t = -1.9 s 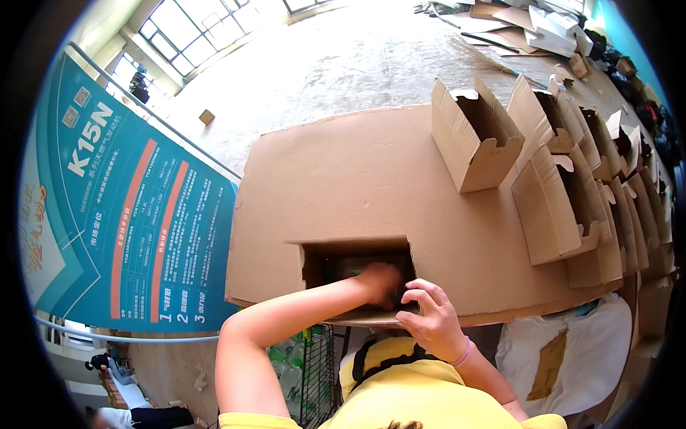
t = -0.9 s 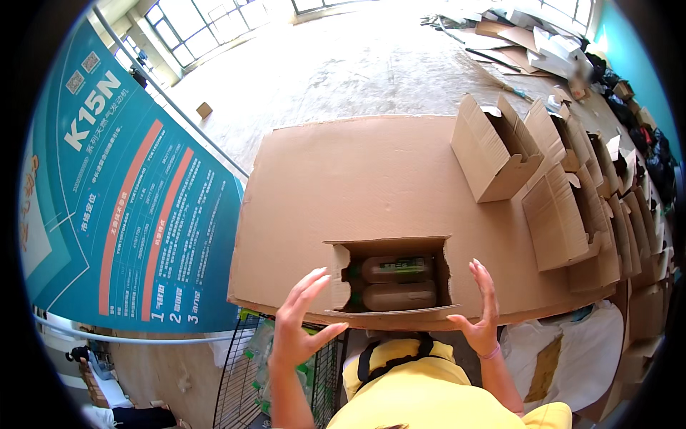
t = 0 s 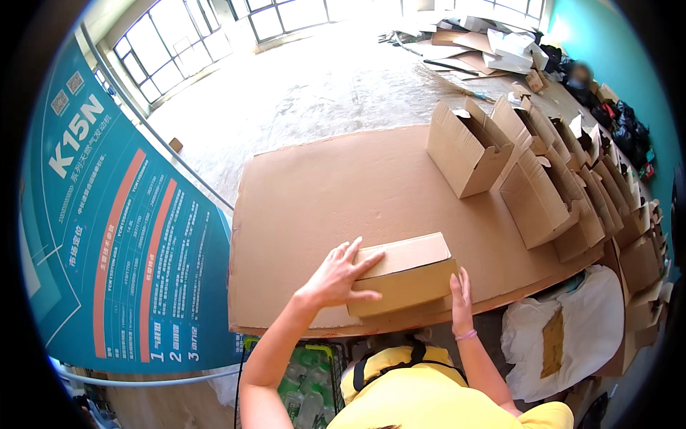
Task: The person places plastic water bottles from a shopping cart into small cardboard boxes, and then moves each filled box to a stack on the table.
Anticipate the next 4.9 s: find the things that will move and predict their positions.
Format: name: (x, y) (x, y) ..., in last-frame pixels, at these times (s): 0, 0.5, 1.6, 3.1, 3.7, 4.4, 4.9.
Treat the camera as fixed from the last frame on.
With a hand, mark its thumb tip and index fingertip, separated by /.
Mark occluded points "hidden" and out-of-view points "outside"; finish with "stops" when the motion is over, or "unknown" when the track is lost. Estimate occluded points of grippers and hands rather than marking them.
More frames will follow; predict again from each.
small cardboard box: (401, 276) (371, 268) (252, 169) stops
small cardboard box: (468, 148) (468, 148) (468, 148) (411, 211) (410, 282) (411, 283) (405, 285)
clear water bottle with green cap: hidden hidden hidden hidden (281, 370) (273, 369) (250, 323)
left hand: (380, 297)/(382, 255) (389, 330)/(374, 292) (271, 180)/(256, 167) (303, 403)/(291, 401) (306, 390)/(289, 378) (295, 387)/(274, 378) (214, 350)/(197, 318)
right hand: (453, 277)/(458, 265) (411, 238)/(404, 235) (381, 279)/(379, 267) (459, 232)/(468, 226) (465, 301)/(462, 296) (463, 302)/(461, 300) (454, 308)/(457, 307)

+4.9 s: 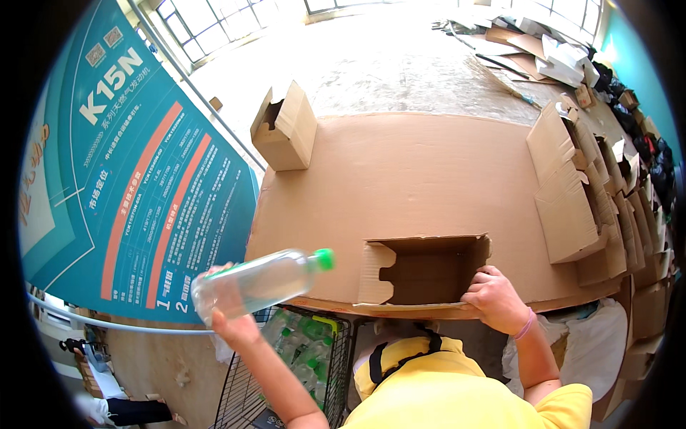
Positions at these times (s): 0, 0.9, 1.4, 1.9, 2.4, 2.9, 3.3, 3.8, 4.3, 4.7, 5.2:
small cardboard box: (424, 272) (417, 274) (420, 268) (421, 268) (423, 268) (420, 272) (418, 270) (418, 269) (413, 271) (418, 269) (406, 262)
clear water bottle with green cap: (260, 283) (369, 271) (417, 263) (417, 263) (417, 263) (417, 263) (417, 263) (417, 263) (417, 263) (417, 263) hidden
clear water bottle with green cap: hidden hidden hidden (291, 369) (255, 325) (445, 252) (418, 289) (421, 292) (416, 286) hidden hidden
left hand: (218, 305)/(208, 271) (430, 272)/(428, 272) (291, 270)/(290, 261) (310, 390)/(297, 372) (271, 330)/(250, 319) (435, 283)/(435, 239) (398, 308)/(405, 290) (415, 300)/(413, 293) (379, 303)/(371, 278) (384, 234)/(375, 206) (394, 322)/(398, 277)
right hand: (468, 307)/(471, 307) (457, 309)/(460, 310) (467, 300)/(472, 296) (475, 298)/(476, 294) (470, 300)/(471, 296) (464, 306)/(466, 306) (454, 309)/(459, 310) (457, 309)/(458, 306) (468, 293)/(470, 274) (461, 271)/(477, 250) (459, 234)/(449, 231)

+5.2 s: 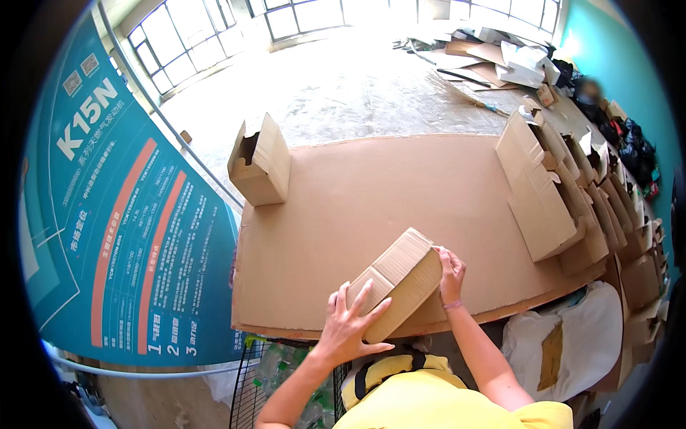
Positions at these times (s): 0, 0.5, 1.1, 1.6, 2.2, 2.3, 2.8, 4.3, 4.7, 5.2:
small cardboard box: (394, 284) (358, 256) (306, 167) (298, 155) stops
small cardboard box: (547, 214) (547, 214) (547, 214) (547, 214) (547, 214) (550, 215) (473, 232) (417, 297) (417, 296) (411, 292)
clear water bottle with green cap: hidden hidden hidden hidden hidden hidden hidden (248, 368) (436, 287) (391, 285)
left hand: (392, 343)/(390, 299) (389, 296)/(370, 276) (326, 181)/(311, 168) (322, 173)/(309, 155) (286, 295)/(278, 283) (267, 311)/(261, 303) (302, 397)/(289, 395) (229, 392)/(207, 355) (429, 312)/(431, 269) (425, 288)/(422, 286)
right hand: (441, 250)/(431, 249) (385, 197)/(372, 194) (419, 310)/(415, 289) (420, 313)/(415, 293) (548, 221)/(564, 197) (550, 225)/(559, 207) (500, 277)/(499, 272) (458, 329)/(461, 325) (456, 329)/(460, 327) (453, 328)/(451, 325)

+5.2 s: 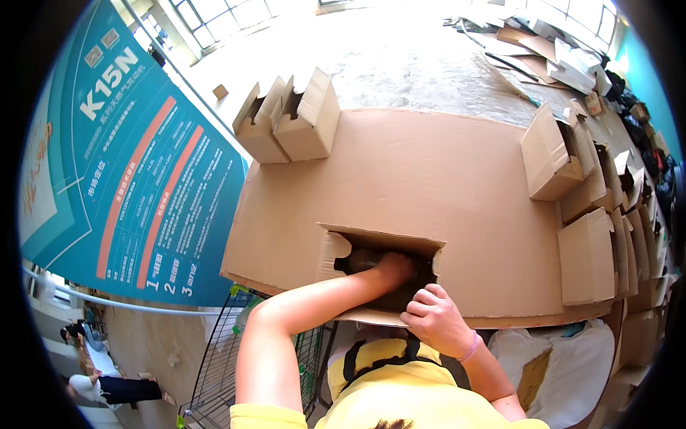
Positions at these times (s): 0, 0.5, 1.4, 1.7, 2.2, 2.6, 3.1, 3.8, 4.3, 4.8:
small cardboard box: (381, 273) (387, 265) (388, 267) (379, 267) (385, 272) (383, 272) (380, 270) (381, 272) (372, 249) (363, 191)
clear water bottle with green cap: (373, 262) (387, 266) (387, 266) (387, 266) (387, 266) (387, 266) (387, 266) hidden hidden hidden
clear water bottle with green cap: hidden hidden (258, 324) (215, 276) (401, 285) (385, 295) (381, 291) hidden hidden hidden
left hand: (407, 273)/(405, 271) (257, 301)/(252, 292) (266, 323)/(248, 313) (216, 292)/(195, 254) (379, 301)/(404, 271) (368, 307)/(384, 290) (372, 315)/(373, 306) (358, 253)/(367, 222) (367, 316)/(365, 274) (379, 230)/(364, 207)
right hand: (410, 324)/(408, 320) (420, 313)/(423, 306) (418, 313)/(422, 312) (413, 316)/(415, 314) (417, 318)/(422, 318) (408, 322)/(416, 318) (416, 315)/(438, 283) (435, 283)/(452, 265) (436, 205)/(424, 195) (395, 214)/(397, 200)

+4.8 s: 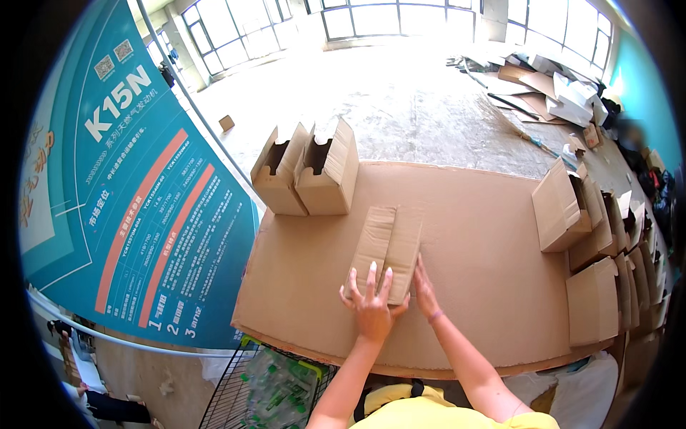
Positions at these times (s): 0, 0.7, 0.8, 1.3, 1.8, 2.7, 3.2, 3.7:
small cardboard box: (386, 254) (371, 166) stops
small cardboard box: (595, 302) (595, 302) (595, 302) (595, 302) (589, 302) (391, 353) (398, 344) (405, 344)
clear water bottle with green cap: hidden hidden hidden hidden hidden hidden (270, 397) (349, 371)
left hand: (403, 294)/(389, 272) (392, 182)/(375, 167) (392, 183)/(375, 166) (375, 286)/(372, 258) (256, 341)/(249, 332) (310, 417)/(301, 405) (264, 382)/(257, 385) (345, 390)/(332, 355)
right hand: (415, 274)/(414, 258) (436, 360)/(437, 341) (435, 358)/(437, 340) (484, 334)/(495, 314) (579, 317)/(587, 311) (414, 391)/(417, 376) (437, 383)/(444, 378) (424, 387)/(434, 385)

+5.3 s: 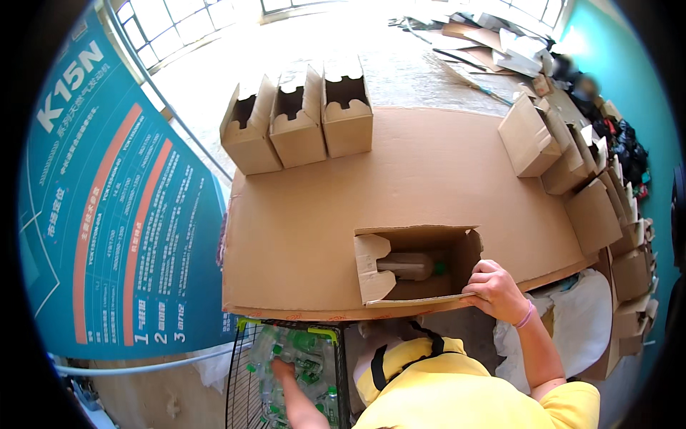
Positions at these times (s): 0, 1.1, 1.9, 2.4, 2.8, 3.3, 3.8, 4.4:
small cardboard box: (418, 265) (414, 265) (424, 268) (421, 272) (428, 265) (416, 272) (412, 269) (416, 244)
clear water bottle with green cap: hidden (274, 372) (416, 279) (392, 296) (415, 282) (415, 282) hidden hidden
left hand: (290, 363)/(279, 358) (268, 370)/(270, 363) (412, 299)/(415, 264) (414, 293)/(411, 289) (395, 296)/(382, 266) (381, 297)/(371, 268) (382, 276)/(386, 231) (440, 305)/(430, 270)
right hand: (463, 302)/(466, 296) (457, 303)/(460, 299) (458, 303)/(463, 300) (455, 308)/(461, 303) (466, 295)/(478, 263) (454, 289)/(462, 263) (459, 266)/(466, 247) (455, 186)/(443, 180)

